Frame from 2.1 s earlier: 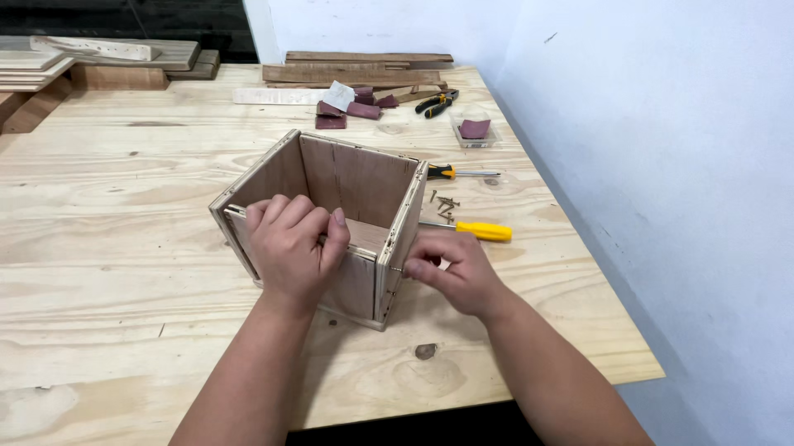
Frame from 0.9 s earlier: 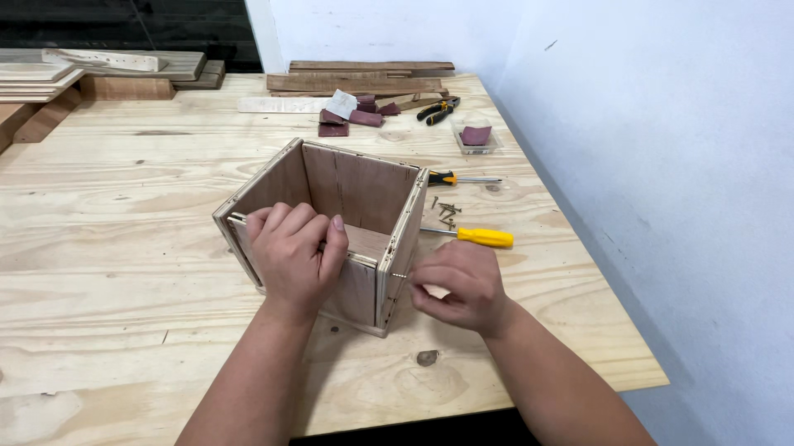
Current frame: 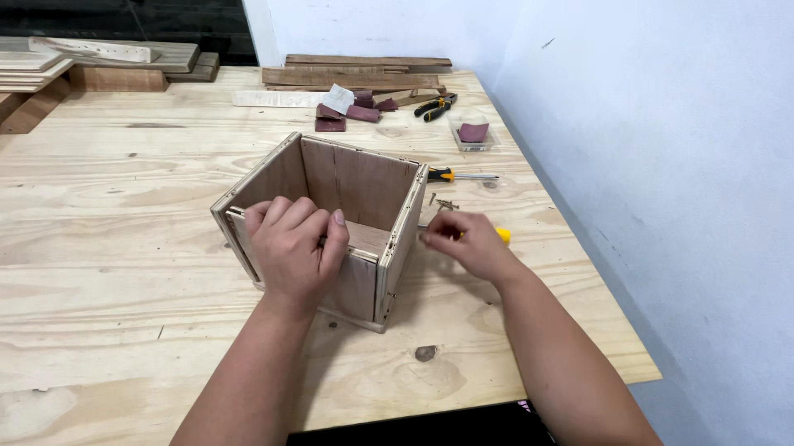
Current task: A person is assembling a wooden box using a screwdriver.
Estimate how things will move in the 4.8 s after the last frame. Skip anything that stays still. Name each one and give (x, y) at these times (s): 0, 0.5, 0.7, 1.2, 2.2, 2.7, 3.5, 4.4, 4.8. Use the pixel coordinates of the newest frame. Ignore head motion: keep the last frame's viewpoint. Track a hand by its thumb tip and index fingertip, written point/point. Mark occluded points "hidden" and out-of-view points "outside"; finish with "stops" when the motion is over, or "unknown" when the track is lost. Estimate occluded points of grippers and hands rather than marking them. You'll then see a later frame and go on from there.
small metal screw: (391, 294) (391, 296) (391, 295) (392, 296) (396, 297) (399, 297) (407, 300) hidden hidden
right hand: (424, 241)/(426, 239) (384, 303)/(399, 296) (385, 295)/(403, 299) (384, 296)/(400, 299) (397, 300)/(411, 299) (393, 301)/(405, 301) (401, 306)/(418, 308) (425, 257)/(421, 246) (391, 322)/(388, 323)

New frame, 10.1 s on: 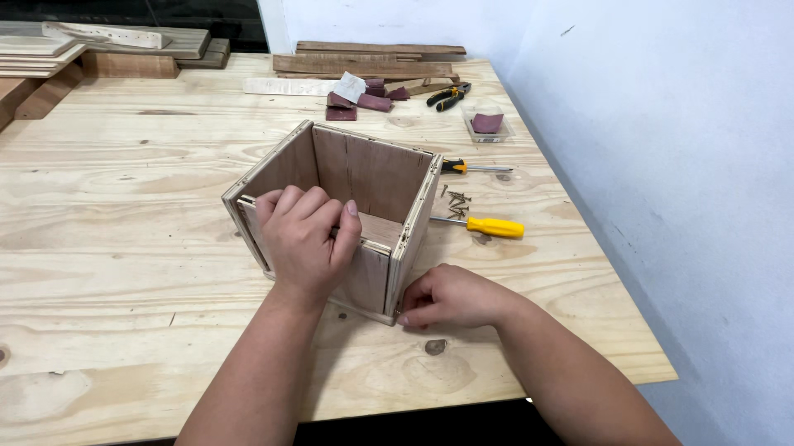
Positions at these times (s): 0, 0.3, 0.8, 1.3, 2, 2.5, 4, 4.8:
plywood box: (341, 217) (340, 216) (344, 214) (343, 215) (342, 211) (402, 208) (413, 262) (413, 262)
yellow-handled screwdriver: (483, 225) (483, 225) (483, 225) (483, 225) (483, 225) hidden (510, 195) outside
small metal screw: (402, 311) (420, 308) (471, 199) (457, 195) hidden hidden hidden hidden
left hand: (351, 201)/(335, 238) (351, 200)/(335, 237) (370, 213)/(345, 234) (404, 239)/(377, 255) (187, 187)/(199, 219) (263, 248)/(288, 228) (291, 257)/(292, 223) (316, 92)/(344, 90)
right hand: (404, 321)/(409, 323) (420, 312)/(427, 306) (473, 203)/(473, 197) (462, 206)/(462, 199) (434, 263)/(435, 194) (498, 195)/(480, 178) (503, 203)/(507, 190) (339, 34)/(341, 47)

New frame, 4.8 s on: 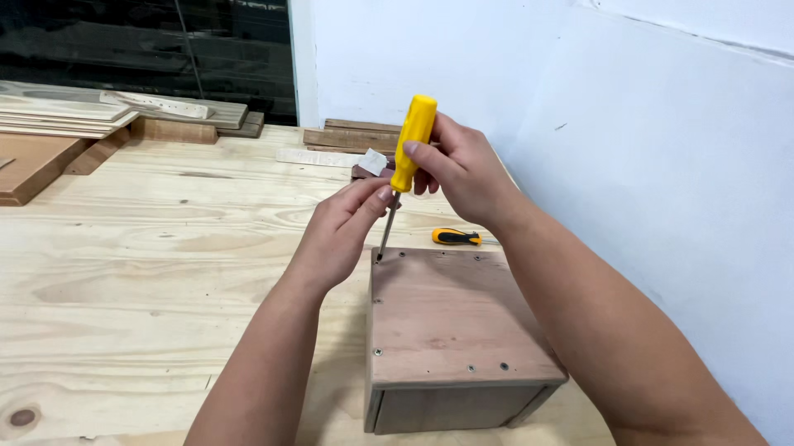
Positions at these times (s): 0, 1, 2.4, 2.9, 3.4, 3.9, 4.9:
yellow-handled screwdriver: (406, 167) (405, 174) (380, 172) (395, 177) stops
left hand: (388, 187)/(404, 183) (395, 213)/(404, 201) (393, 191)/(399, 179) (409, 198)/(398, 190) (407, 198)/(390, 187) (400, 197)/(405, 181) (399, 197)/(394, 179)
right hand: (408, 143)/(405, 151) (414, 150)/(408, 157) (364, 143)/(378, 137) (391, 139)/(415, 145) (394, 146)/(403, 138) (416, 143)/(395, 150) (407, 156)/(393, 140)

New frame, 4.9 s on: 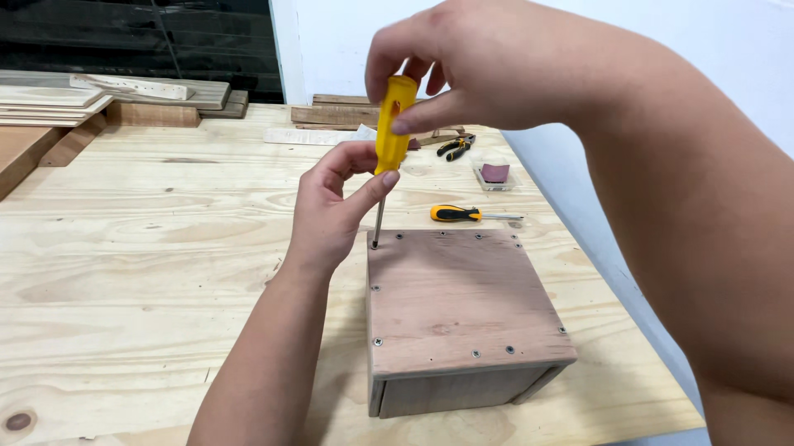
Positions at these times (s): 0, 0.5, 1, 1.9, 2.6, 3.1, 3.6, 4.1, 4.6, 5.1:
yellow-handled screwdriver: (391, 149) (393, 151) (388, 151) (383, 148) (372, 150) (394, 175) (394, 178) (388, 184) (383, 183) (385, 196)
left hand: (396, 174)/(389, 154) (399, 178)/(403, 158) (389, 171)/(404, 149) (388, 172)/(404, 150) (396, 167)/(377, 154) (387, 198)/(407, 184) (395, 208)/(404, 195) (400, 216)/(374, 210) (404, 208)/(361, 211) (403, 216)/(378, 206)
right hand: (403, 127)/(387, 110) (411, 124)/(389, 134) (400, 121)/(380, 126) (396, 126)/(374, 115) (351, 127)/(382, 104) (386, 136)/(397, 127) (396, 142)/(394, 133) (351, 143)/(417, 150) (348, 153)/(371, 141) (351, 46)/(382, 117)

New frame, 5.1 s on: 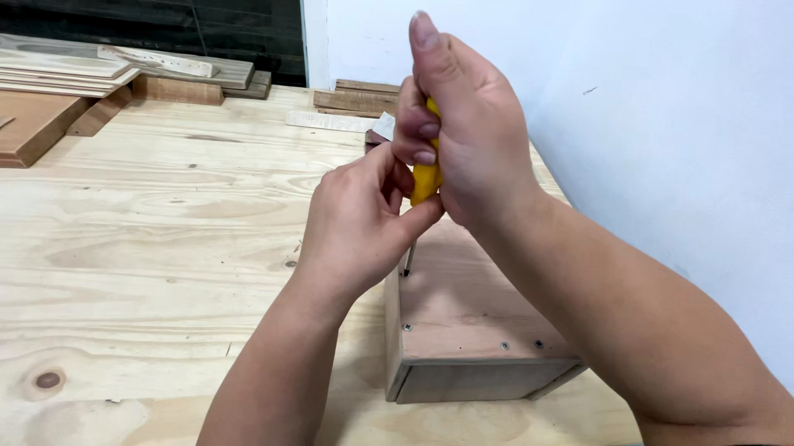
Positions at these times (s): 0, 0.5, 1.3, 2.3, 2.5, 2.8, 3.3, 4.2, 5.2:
yellow-handled screwdriver: (426, 180) (434, 192) (436, 207) (435, 169) (438, 183) (440, 186) (433, 168) (429, 167) (450, 170)
left hand: (438, 202)/(412, 191) (438, 216)/(432, 213) (436, 223)/(448, 213) (438, 202)/(429, 213) (449, 210)/(447, 202) (429, 226)/(457, 219) (445, 200)/(432, 210) (440, 197)/(427, 213) (458, 197)/(410, 212)
right hand: (418, 21)/(434, 98) (464, 22)/(462, 119) (453, 66)/(468, 146) (422, 34)/(441, 90) (442, 10)/(462, 114) (449, 72)/(472, 159) (397, 120)/(480, 139) (418, 139)/(487, 148) (419, 129)/(528, 152)

